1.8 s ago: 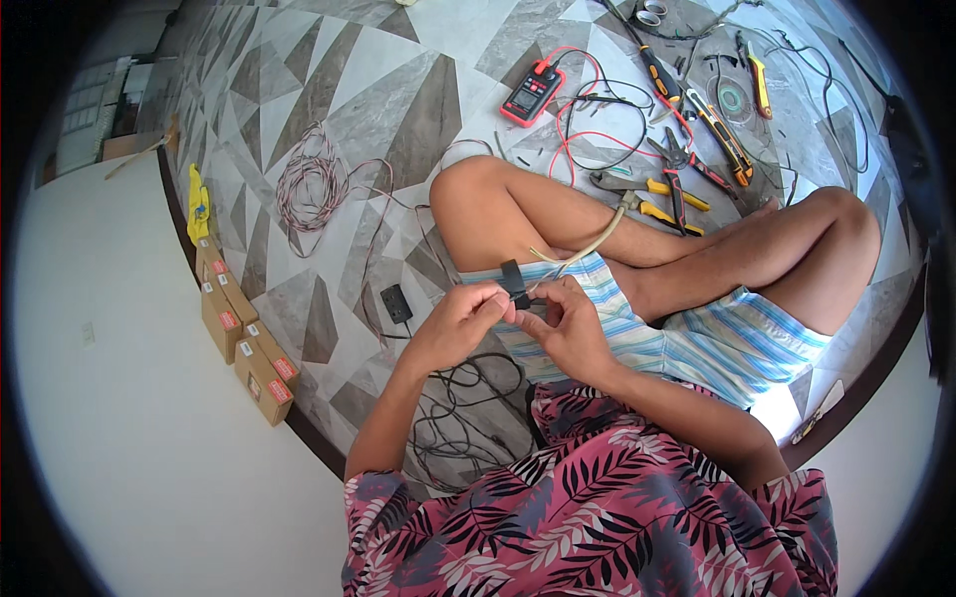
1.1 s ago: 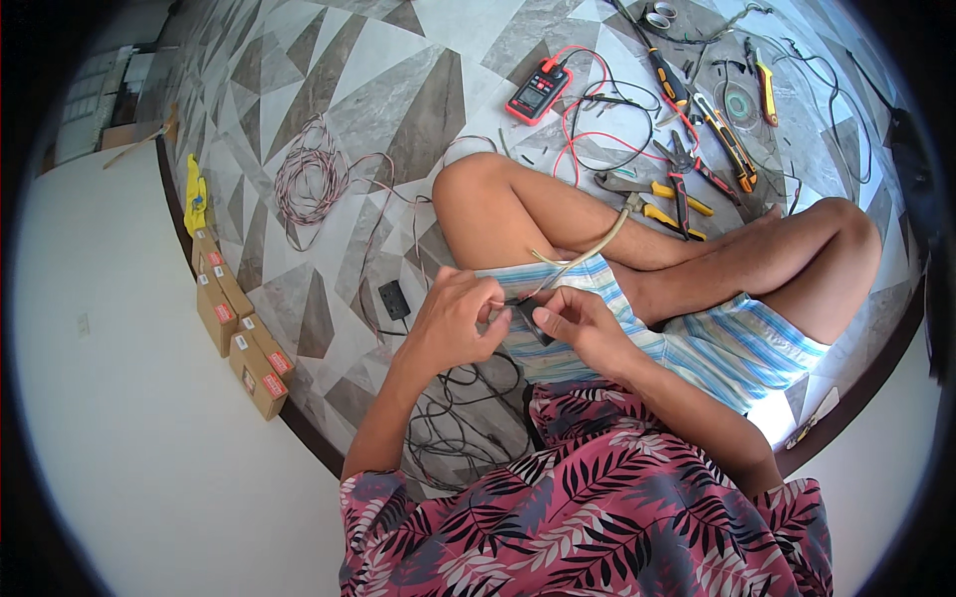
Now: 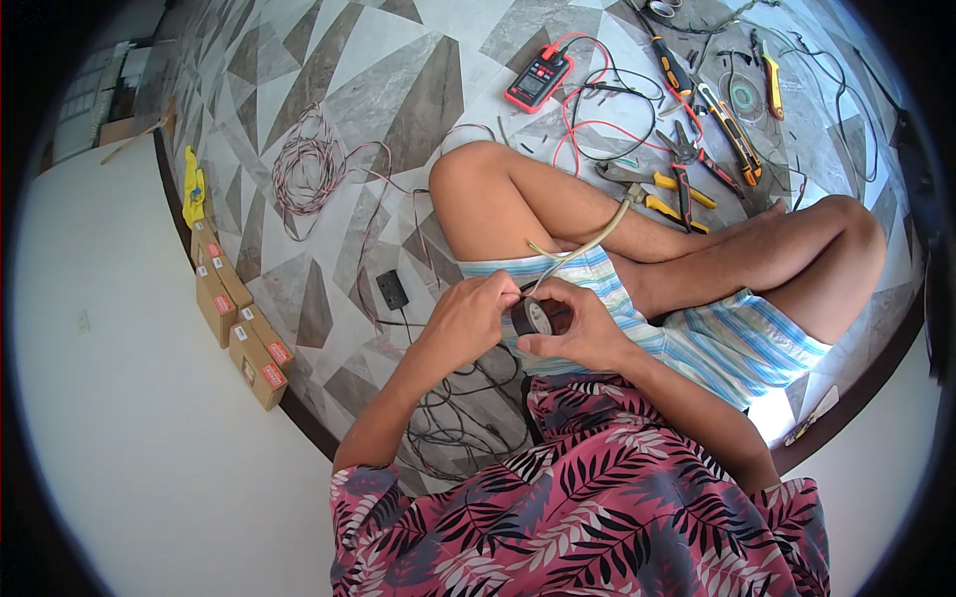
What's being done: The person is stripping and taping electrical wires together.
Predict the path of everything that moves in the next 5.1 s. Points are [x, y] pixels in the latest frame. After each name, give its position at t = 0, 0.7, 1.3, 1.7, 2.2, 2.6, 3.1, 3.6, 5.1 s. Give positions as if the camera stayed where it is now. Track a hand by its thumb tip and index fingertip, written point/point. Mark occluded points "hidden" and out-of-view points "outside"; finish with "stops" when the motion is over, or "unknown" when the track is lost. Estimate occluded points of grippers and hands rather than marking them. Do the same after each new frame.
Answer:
black electrical tape roll: [532, 318] [513, 259] [532, 300] [531, 308] [546, 295] [508, 259] [507, 256] [516, 265] [532, 269]
left hand: [506, 298]/[507, 295] [506, 276]/[500, 307] [508, 287]/[491, 288] [506, 294]/[506, 289] [507, 300]/[504, 297] [505, 251]/[502, 286] [511, 316]/[496, 289] [499, 297]/[492, 283] [527, 310]/[518, 302]
right hand: [522, 345]/[526, 310] [543, 305]/[539, 287] [527, 300]/[537, 308] [511, 329]/[521, 299] [554, 253]/[531, 301] [532, 304]/[535, 271] [510, 292]/[512, 269] [518, 259]/[509, 274] [587, 245]/[545, 301]

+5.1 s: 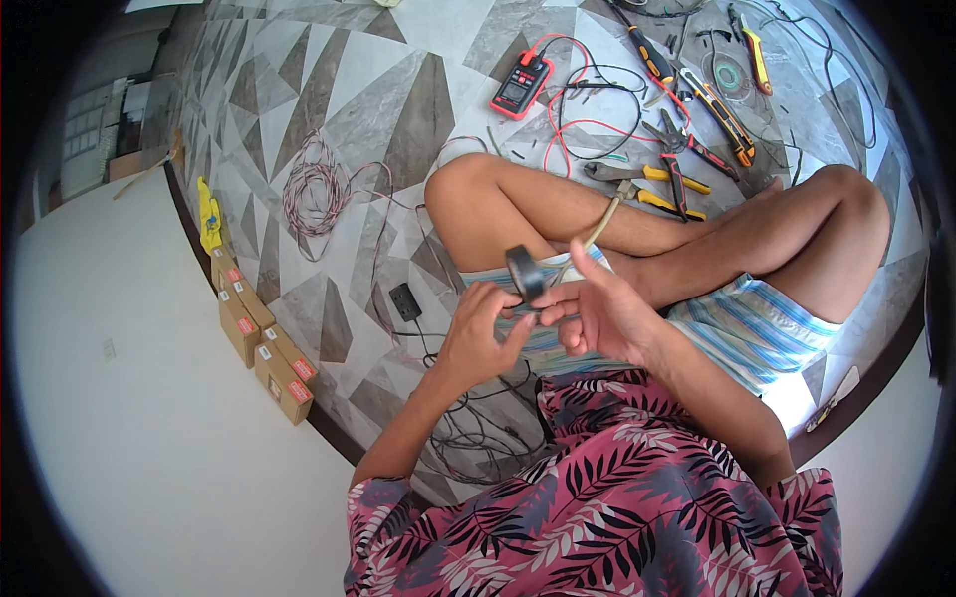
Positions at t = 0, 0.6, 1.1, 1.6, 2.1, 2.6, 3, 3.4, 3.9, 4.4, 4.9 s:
black electrical tape roll: [524, 273] [519, 272] [501, 256] [530, 284] [537, 310] [539, 313] [551, 280] [508, 261] [516, 247] [522, 234] [520, 229]
beige sheathed cable: [600, 225] [594, 225] [591, 223] [595, 223] [596, 228] [595, 229] [600, 224] [573, 226] [584, 210] [587, 195] [595, 197]
red and white twisted wire: [315, 196] [316, 197] [316, 196] [314, 196] [317, 195] [316, 197] [314, 201] [307, 204] [286, 221] [285, 230] [285, 230]
left hand: [526, 313]/[517, 306] [508, 250]/[500, 289] [515, 304]/[502, 296] [487, 282]/[480, 269] [528, 298]/[529, 290] [522, 293]/[519, 293] [522, 292]/[518, 292] [507, 261]/[503, 293] [516, 278]/[504, 269] [545, 290]/[538, 280] [540, 276]/[511, 251]
right hand: [576, 245]/[541, 303] [531, 308]/[548, 291] [526, 305]/[528, 272] [525, 272]/[522, 281] [535, 325]/[554, 322] [529, 329]/[537, 318] [557, 246]/[542, 288] [562, 300]/[558, 283] [540, 270]/[510, 225] [538, 245]/[518, 203] [537, 244]/[516, 202]

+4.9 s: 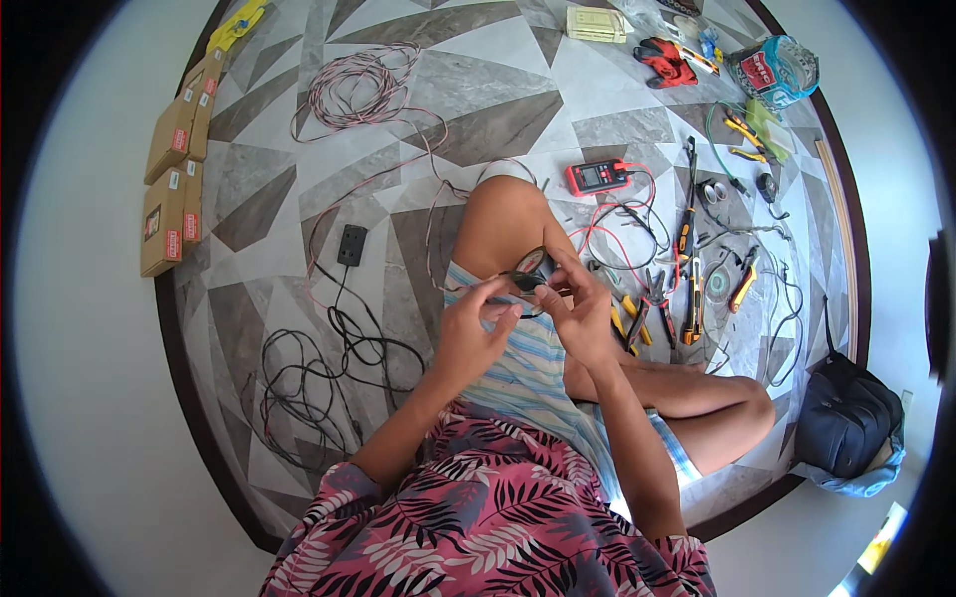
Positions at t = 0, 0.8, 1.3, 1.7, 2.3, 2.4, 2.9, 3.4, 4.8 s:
black electrical tape roll: [533, 270] [495, 304] [477, 320] [525, 282] [503, 268] [518, 259] [518, 260] [542, 263] [494, 303]
beige sheathed cable: [606, 293] [596, 296] [583, 299] [591, 295] [589, 297] [595, 294] [598, 293] hidden [602, 295]
red and white twisted wire: [356, 90] [366, 87] [368, 87] [367, 88] [371, 88] [372, 88] [376, 86] [379, 85] [391, 85]
left hand: [519, 315]/[507, 280] [505, 303]/[506, 289] [482, 302]/[488, 303] [509, 311]/[506, 274] [505, 270]/[477, 242] [511, 278]/[490, 235] [506, 308]/[510, 296] [541, 291]/[509, 216] [512, 299]/[510, 289]
right hand: [537, 291]/[546, 250] [519, 304]/[520, 298] [508, 308]/[504, 302] [525, 301]/[521, 290] [512, 297]/[517, 296] [521, 294]/[526, 294] [526, 293]/[528, 291] [544, 295]/[544, 293] [524, 304]/[526, 292]

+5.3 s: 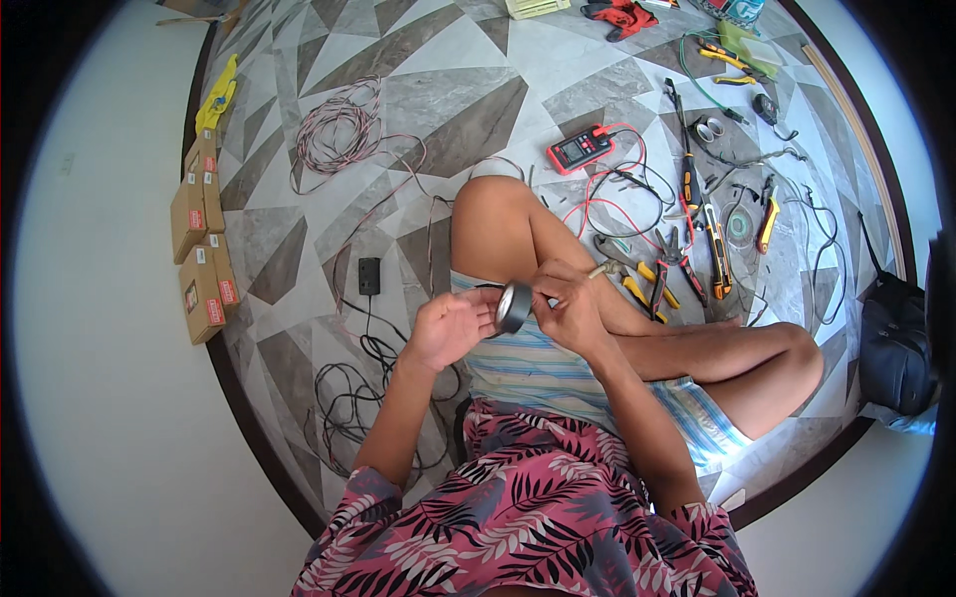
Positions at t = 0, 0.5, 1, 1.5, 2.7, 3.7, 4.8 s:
black electrical tape roll: [512, 307] [514, 255] [514, 294] [501, 300] [492, 311] [508, 270] [499, 311]
left hand: [472, 306]/[506, 295] [513, 291]/[486, 269] [527, 305]/[521, 269] [513, 293]/[509, 276] [500, 318]/[503, 298] [493, 324]/[480, 281] [512, 307]/[505, 293]

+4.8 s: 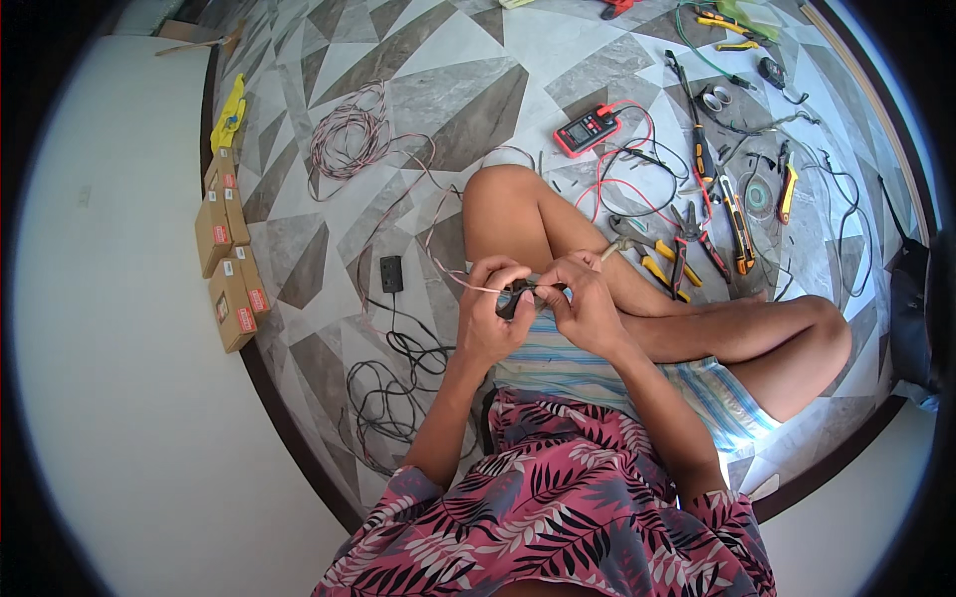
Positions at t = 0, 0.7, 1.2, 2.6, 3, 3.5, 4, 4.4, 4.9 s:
black electrical tape roll: [514, 298] [517, 314] [507, 312] [512, 270] [507, 301] [490, 316] [494, 313] [500, 322] [509, 273]
left hand: [527, 294]/[518, 280] [498, 298]/[500, 285] [518, 304]/[513, 286] [527, 294]/[503, 248] [519, 300]/[512, 276] [502, 310]/[502, 294] [488, 304]/[500, 301] [464, 321]/[502, 308] [511, 296]/[477, 257]
right hand: [541, 292]/[541, 288] [537, 287]/[536, 285] [532, 292]/[529, 292] [536, 299]/[537, 293] [530, 303]/[530, 295] [519, 304]/[517, 303] stops

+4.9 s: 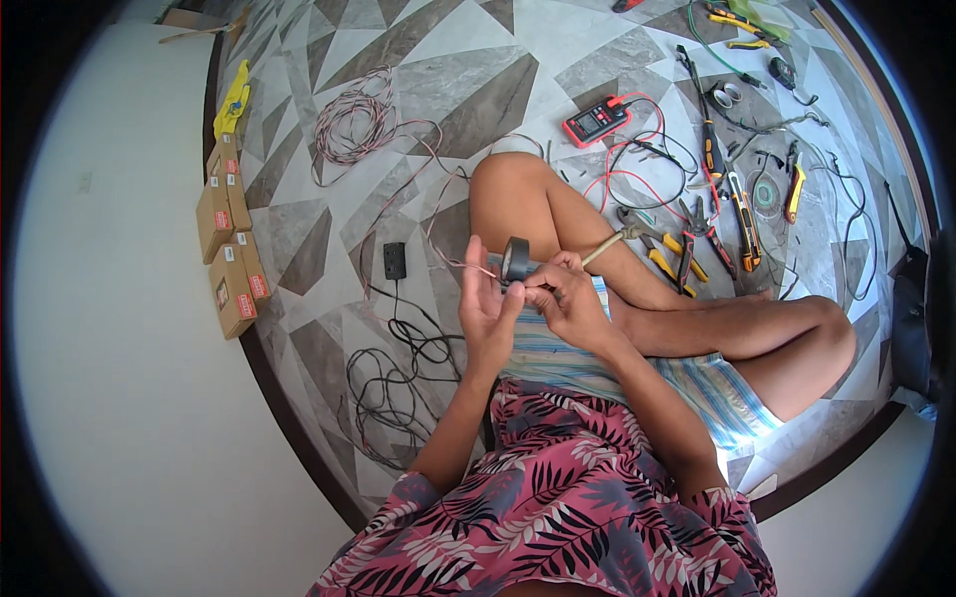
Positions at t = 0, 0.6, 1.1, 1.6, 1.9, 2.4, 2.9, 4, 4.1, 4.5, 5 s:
black electrical tape roll: [515, 261] [515, 286] [506, 299] [497, 318] [489, 322] [521, 255] [533, 256] [510, 292] [508, 302] [496, 308] [527, 257]
left hand: [518, 284]/[484, 245] [535, 299]/[518, 289] [520, 299]/[517, 271] [499, 285]/[516, 295] [481, 291]/[512, 301] [513, 278]/[495, 263] [536, 290]/[526, 244] [509, 297]/[514, 269] [509, 303]/[517, 279] [508, 304]/[509, 289] [452, 297]/[491, 283]

